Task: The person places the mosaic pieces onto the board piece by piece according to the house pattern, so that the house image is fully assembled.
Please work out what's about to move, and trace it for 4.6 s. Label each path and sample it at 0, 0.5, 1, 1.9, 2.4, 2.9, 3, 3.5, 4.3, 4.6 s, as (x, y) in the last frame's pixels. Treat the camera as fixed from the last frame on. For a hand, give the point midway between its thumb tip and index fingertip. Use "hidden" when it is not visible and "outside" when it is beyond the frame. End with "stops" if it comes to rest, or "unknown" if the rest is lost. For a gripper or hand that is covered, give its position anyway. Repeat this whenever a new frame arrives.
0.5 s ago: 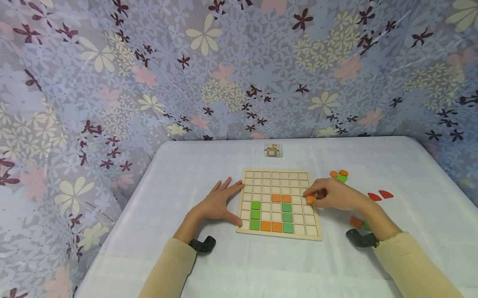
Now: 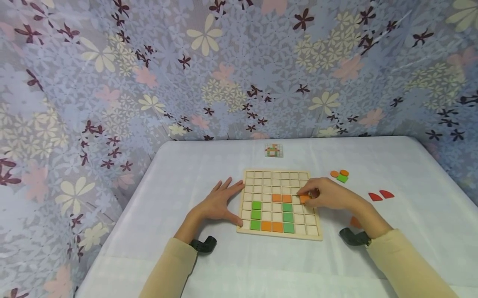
orange square tile: (304, 199) (296, 198) (287, 198) (274, 197) (270, 197) stops
right hand: (305, 199) (297, 197) (288, 198) (276, 196) (271, 195) (270, 196) (270, 195) (271, 196) (284, 193) (291, 194)

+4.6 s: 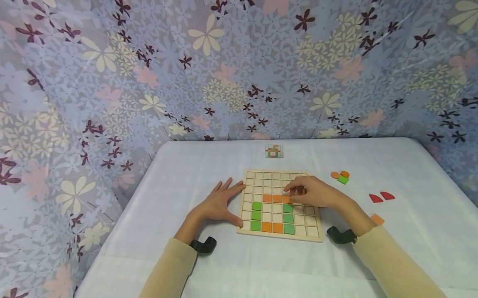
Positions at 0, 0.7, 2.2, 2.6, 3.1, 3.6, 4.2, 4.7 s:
orange square tile: (360, 222) (360, 222) (354, 220) (351, 216) (350, 211) (350, 211) (344, 208) (334, 203)
right hand: (292, 194) (312, 195) (348, 205) (349, 207) (352, 209) (351, 211) (346, 207) (335, 203)

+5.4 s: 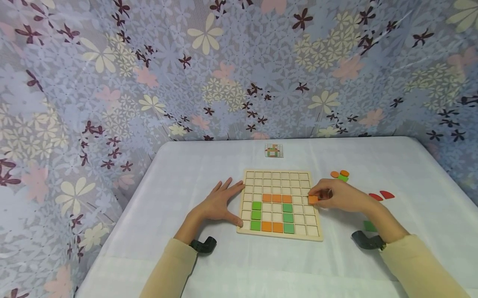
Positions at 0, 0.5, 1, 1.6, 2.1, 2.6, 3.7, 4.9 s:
orange square tile: (313, 199) (302, 199) (292, 198) (280, 194) (271, 194) (261, 195) (258, 198) (258, 198)
right hand: (316, 199) (305, 198) (295, 197) (284, 192) (275, 192) (265, 195) (263, 196) (292, 188)

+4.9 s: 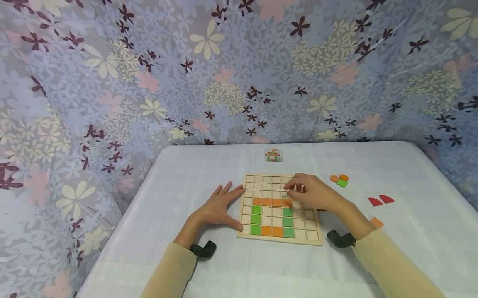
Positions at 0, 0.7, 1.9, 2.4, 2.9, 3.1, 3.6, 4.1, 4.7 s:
red quarter-circle tile: (320, 207) (320, 207) (312, 201) (302, 202) (297, 202) stops
right hand: (291, 191) (319, 198) (315, 202) (305, 202) (301, 204) (300, 203) (310, 198) (327, 195) (327, 199)

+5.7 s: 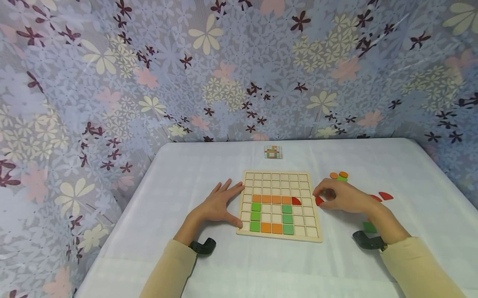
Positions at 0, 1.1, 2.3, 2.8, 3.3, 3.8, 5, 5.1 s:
red quarter-circle tile: (319, 200) (317, 197) (294, 196) (283, 195) (278, 194) (271, 193) (250, 197) (249, 197)
right hand: (321, 200) (319, 198) (296, 195) (285, 194) (281, 193) (274, 192) (254, 197) (253, 197)

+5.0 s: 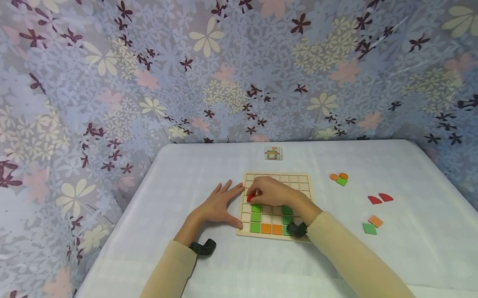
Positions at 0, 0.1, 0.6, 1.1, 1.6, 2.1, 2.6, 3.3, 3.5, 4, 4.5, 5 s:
light green square tile: (341, 181) (341, 181) (341, 181) (341, 181) (341, 181) (341, 181) (341, 181) (341, 181) (341, 181) (341, 181) (340, 182) (330, 186)
right hand: (254, 198) (253, 199) (252, 201) (256, 199) (271, 198) (287, 196) (305, 193) (335, 184) (341, 184) (348, 183) (346, 182) (335, 186)

